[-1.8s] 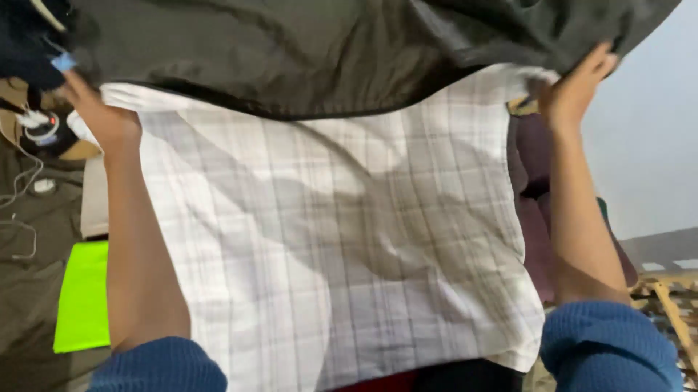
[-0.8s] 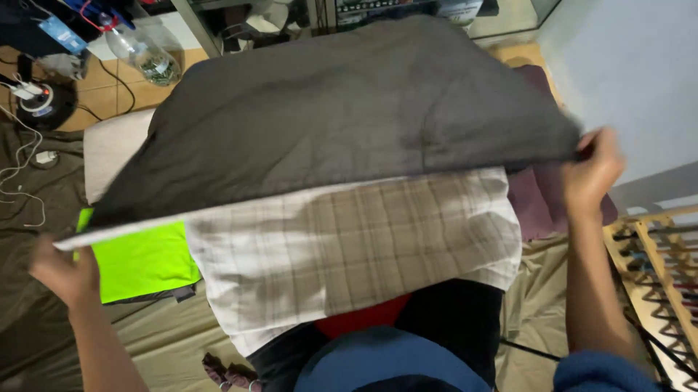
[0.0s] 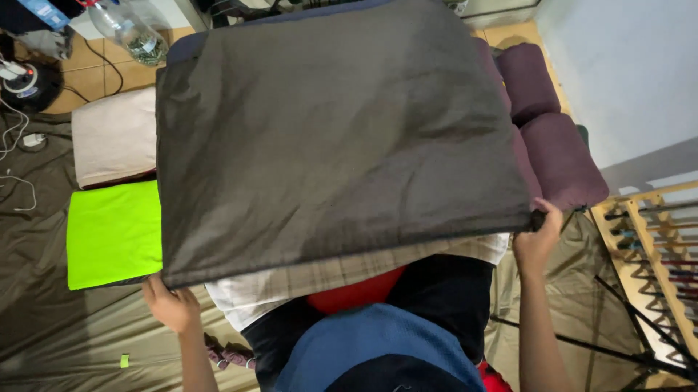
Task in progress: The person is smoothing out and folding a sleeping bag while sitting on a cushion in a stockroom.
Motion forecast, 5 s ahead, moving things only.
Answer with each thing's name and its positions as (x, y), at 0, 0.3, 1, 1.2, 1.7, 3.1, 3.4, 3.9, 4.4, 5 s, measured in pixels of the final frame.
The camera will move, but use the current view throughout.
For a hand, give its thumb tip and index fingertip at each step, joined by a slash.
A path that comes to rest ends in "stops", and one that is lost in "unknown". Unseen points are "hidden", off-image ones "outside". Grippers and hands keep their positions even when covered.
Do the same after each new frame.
dark olive sleeping bag with plaid lining: (338, 147) (331, 153) (333, 169) (337, 171) (335, 168) outside (342, 58) (331, 102) (327, 116) (331, 120)
left hand: (181, 295)/(163, 271) (207, 298)/(220, 305) (175, 261)/(177, 246) (171, 286)/(173, 278) (211, 297)/(217, 301) outside (138, 191)/(136, 182) (131, 219)/(133, 212) (156, 236)/(158, 236) (194, 263)/(196, 266)
right hand: (526, 216)/(532, 201) (501, 243)/(503, 234) (537, 217)/(534, 217) (539, 252)/(543, 255) (509, 247)/(508, 244) outside (550, 63)/(540, 72) (542, 108)/(539, 119) (530, 133)/(542, 142) (511, 154)/(516, 163)

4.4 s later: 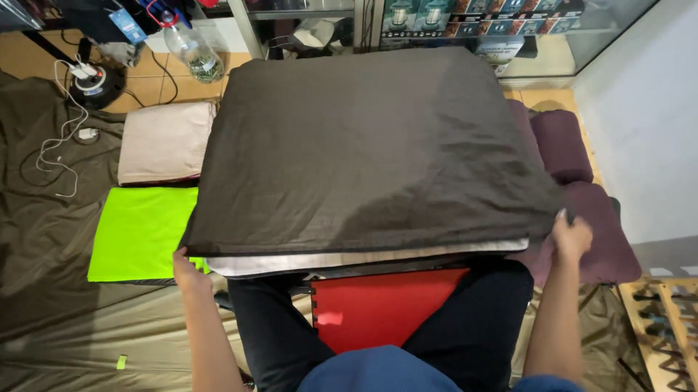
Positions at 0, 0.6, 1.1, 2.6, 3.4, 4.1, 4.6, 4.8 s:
dark olive sleeping bag with plaid lining: (365, 161) (367, 164) (358, 161) (344, 157) (365, 164) (356, 166) (343, 173) (341, 176)
left hand: (184, 250)/(185, 250) (212, 281)/(213, 284) (191, 254)/(205, 251) (98, 204)/(102, 203) (326, 222)/(322, 208) (296, 231)/(295, 211) (259, 238)/(257, 220) (218, 262)/(216, 243)
right hand: (564, 207)/(575, 217) (541, 224)/(545, 232) (510, 211)/(528, 208) (462, 211)/(474, 204) (370, 218)/(369, 211) (329, 231)/(328, 227) (305, 236)/(300, 229) (282, 240)/(268, 240)

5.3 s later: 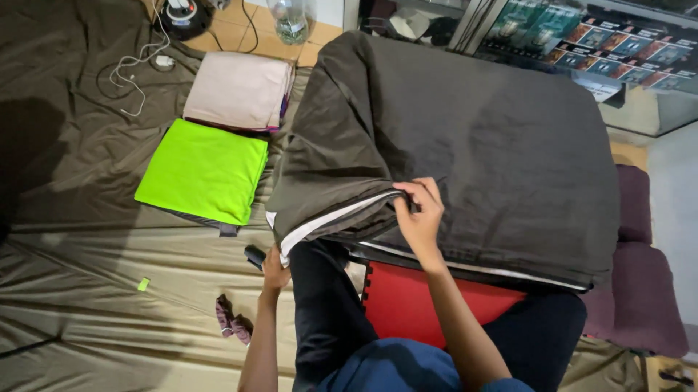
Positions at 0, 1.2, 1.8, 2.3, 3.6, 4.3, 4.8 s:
dark olive sleeping bag with plaid lining: (442, 158) (450, 163) (457, 171) (453, 165) (477, 173) (502, 193) (512, 198)
left hand: (292, 261)/(283, 247) (407, 256)/(426, 230) (367, 283)/(376, 265) (266, 221)/(260, 212) (398, 206)/(396, 188) (466, 236)/(465, 231) (436, 230)/(435, 239)
right hand: (400, 196)/(395, 187) (473, 215)/(473, 207) (348, 194)/(354, 176) (610, 223)/(603, 214) (432, 206)/(429, 197) (460, 221)/(455, 223) (451, 229)/(457, 234)

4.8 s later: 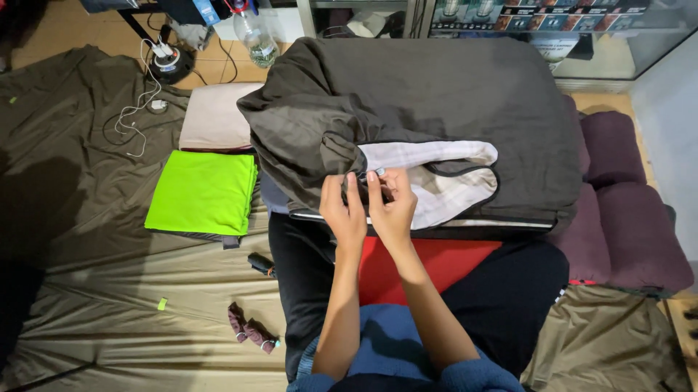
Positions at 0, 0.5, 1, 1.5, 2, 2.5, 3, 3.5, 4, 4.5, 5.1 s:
dark olive sleeping bag with plaid lining: (412, 133) (402, 134) (403, 132) (397, 134) (397, 135) (398, 132) (393, 138) (398, 142) (394, 140) stops
left hand: (348, 173)/(353, 183) (285, 184)/(297, 193) (276, 182)/(275, 184) (385, 187)/(386, 177) (361, 179)/(364, 173) (299, 184)/(307, 173) (383, 182)/(385, 168) (342, 180)/(340, 174) (387, 183)/(388, 167) (355, 181)/(355, 174) (360, 190)/(343, 170)
right hand: (371, 175)/(379, 178) (411, 165)/(416, 172) (458, 165)/(462, 172) (411, 171)/(416, 180) (402, 169)/(408, 178) (464, 165)/(465, 168) (416, 170)/(424, 179) (465, 166)/(469, 173) (420, 172)/(427, 176) (402, 168)/(404, 175) (375, 202)/(375, 172)

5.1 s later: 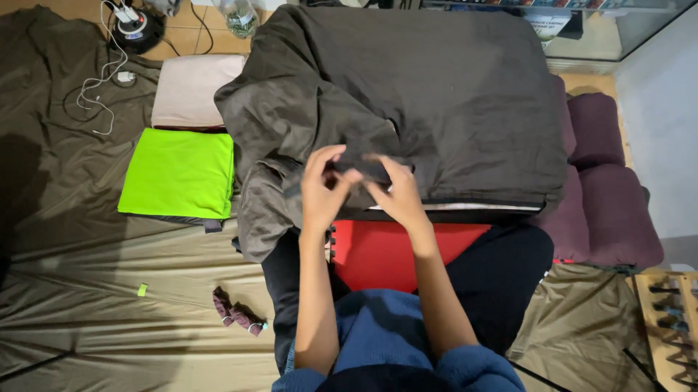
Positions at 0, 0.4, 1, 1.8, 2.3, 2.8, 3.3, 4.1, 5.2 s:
dark olive sleeping bag with plaid lining: (387, 118) (394, 116) (407, 108) (422, 107) (420, 105) (418, 106) (411, 111) (409, 111) (407, 116)
left hand: (355, 172)/(337, 150) (286, 218)/(258, 211) (296, 47)/(275, 3) (383, 177)/(385, 165) (371, 185)/(359, 172) (256, 162)/(247, 146) (316, 182)/(324, 167) (498, 171)/(478, 155) (492, 156)/(491, 152)
right hand: (370, 184)/(370, 152) (401, 171)/(398, 153) (473, 145)/(469, 153) (587, 144)/(588, 138) (631, 112)/(630, 112) (670, 96)/(670, 97) (589, 120)/(613, 124) (564, 151)/(565, 165) (520, 155)/(527, 145)

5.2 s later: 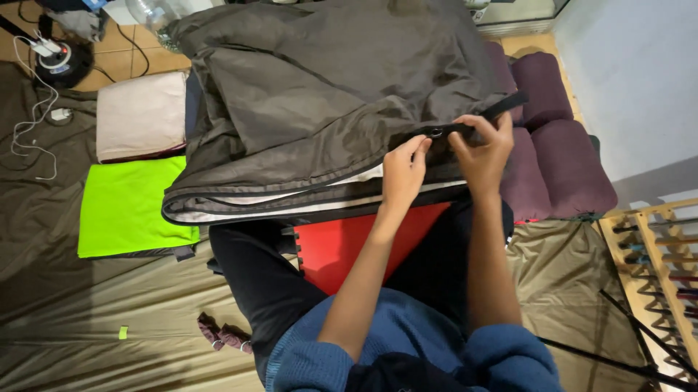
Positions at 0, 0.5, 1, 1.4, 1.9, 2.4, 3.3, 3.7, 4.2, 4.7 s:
left hand: (428, 139)/(428, 135) (412, 144)/(415, 145) (351, 141)/(354, 135) (364, 152)/(367, 154) (317, 161)/(319, 165) (248, 178)/(255, 181) (229, 194)/(229, 198) (206, 199)/(206, 205) (205, 203)/(204, 210) (206, 213)/(202, 216)
right hand: (454, 134)/(458, 123) (490, 106)/(492, 96) (429, 127)/(436, 91) (393, 143)/(395, 140) (439, 108)/(435, 106) (403, 101)/(408, 90) (281, 182)/(288, 183) (300, 161)/(308, 164) (317, 116)/(326, 119) (318, 106)/(321, 96)

